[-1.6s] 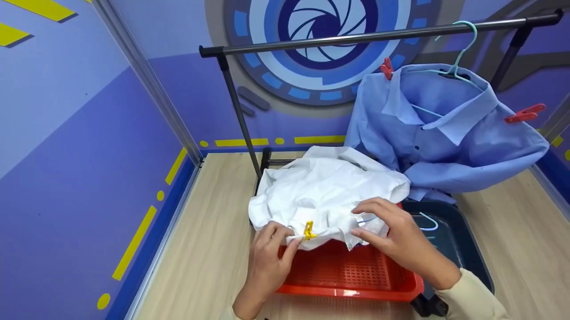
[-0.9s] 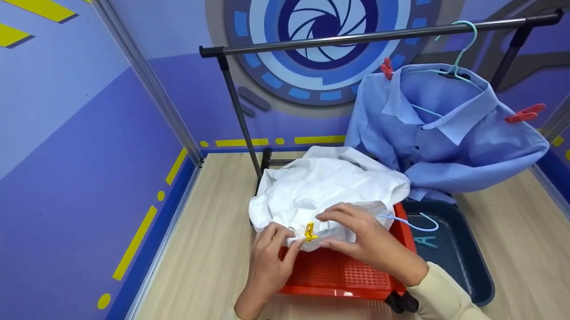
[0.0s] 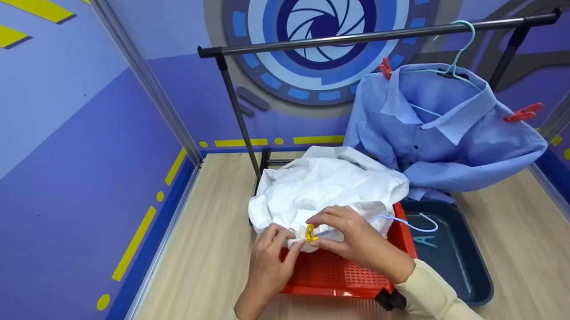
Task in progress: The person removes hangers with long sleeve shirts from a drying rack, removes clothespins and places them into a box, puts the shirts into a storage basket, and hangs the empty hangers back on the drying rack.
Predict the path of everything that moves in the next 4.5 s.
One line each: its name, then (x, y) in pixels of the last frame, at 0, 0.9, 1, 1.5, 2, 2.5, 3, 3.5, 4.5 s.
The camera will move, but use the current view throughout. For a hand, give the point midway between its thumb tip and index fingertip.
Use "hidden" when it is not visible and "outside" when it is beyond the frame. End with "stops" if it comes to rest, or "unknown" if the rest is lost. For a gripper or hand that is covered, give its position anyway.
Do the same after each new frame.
yellow clothespin: (310, 234) (309, 235) (310, 235) (317, 235) (327, 234) (335, 235) (343, 235) (360, 233) (398, 222)
left hand: (304, 243) (303, 244) (303, 244) (301, 243) (299, 242) (297, 242) (294, 242) stops
right hand: (312, 236) (315, 237) (315, 237) (324, 238) (333, 237) (342, 238) (350, 238) (366, 235) (405, 220)

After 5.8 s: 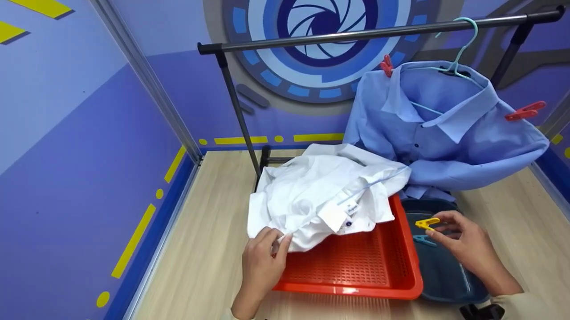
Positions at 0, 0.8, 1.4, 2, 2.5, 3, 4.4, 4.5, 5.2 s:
yellow clothespin: (427, 223) (428, 240) (427, 234) (424, 224) stops
light blue wire hanger: (364, 188) (364, 188) (364, 188) (364, 188) (364, 188) (364, 188) (369, 206) stops
left hand: (291, 243) (291, 244) (291, 244) (291, 243) (291, 243) (292, 243) (293, 239) (293, 237) (282, 235)
right hand: (431, 226) (427, 245) (428, 239) (423, 225) (418, 220) (417, 203) (397, 215) (398, 214) (406, 211)

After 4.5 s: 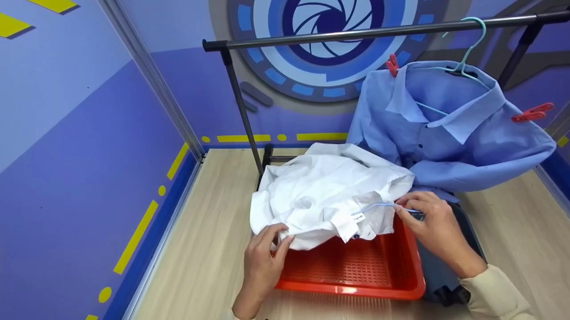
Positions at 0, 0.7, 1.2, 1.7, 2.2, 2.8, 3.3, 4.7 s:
light blue wire hanger: (372, 206) (374, 206) (373, 207) (373, 206) (373, 206) (373, 207) (375, 208) (370, 239)
left hand: (295, 236) (285, 234) (272, 230) (283, 228) (319, 234) (314, 233) (305, 233) (299, 229)
right hand: (401, 215) (409, 213) (416, 212) (409, 210) (407, 213) (409, 213) (419, 214) (438, 229)

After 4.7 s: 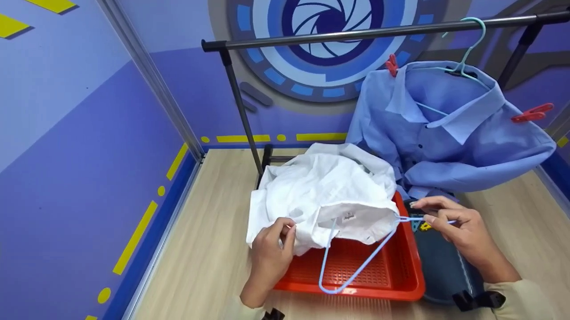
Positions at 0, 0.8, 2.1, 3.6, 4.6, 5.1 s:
light blue wire hanger: (370, 240) (389, 257) (420, 251) (372, 207) (326, 178) (306, 150)
left hand: (298, 230) (295, 238) (295, 250) (326, 241) (298, 236) (289, 218)
right hand: (437, 229) (453, 241) (481, 229) (419, 221) (426, 206) (420, 216)

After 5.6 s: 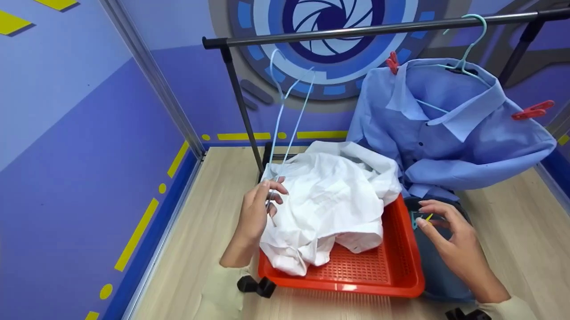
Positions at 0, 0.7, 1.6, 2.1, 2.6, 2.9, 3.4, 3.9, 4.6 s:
light blue wire hanger: (289, 123) (288, 107) (274, 107) (272, 109) (264, 110) stops
left hand: (280, 190) (275, 169) (272, 160) (271, 167) (265, 173) (251, 168) (279, 200) (313, 236) (330, 248)
right hand: (422, 218) (417, 226) (416, 230) (406, 231) (395, 237) (388, 239) (376, 248) (372, 241) (380, 220)

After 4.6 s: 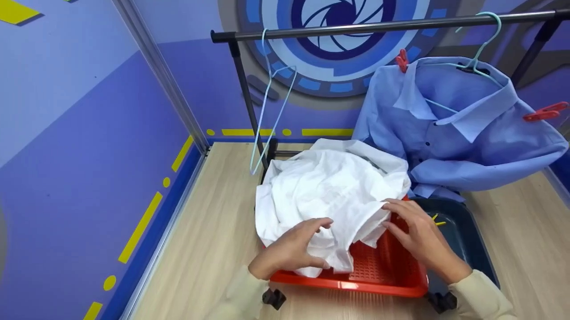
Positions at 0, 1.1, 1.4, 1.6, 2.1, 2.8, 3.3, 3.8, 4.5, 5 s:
white long sleeve shirt: (330, 201) (322, 192) (325, 188) stops
left hand: (334, 246) (346, 222) (330, 215) (321, 208) (323, 207) (354, 206) (362, 212) (355, 205) (367, 220) (359, 208)
right hand: (385, 219) (382, 191) (392, 192) (393, 197) (378, 210) (360, 207) (366, 206) (367, 213) (363, 212) (369, 217)

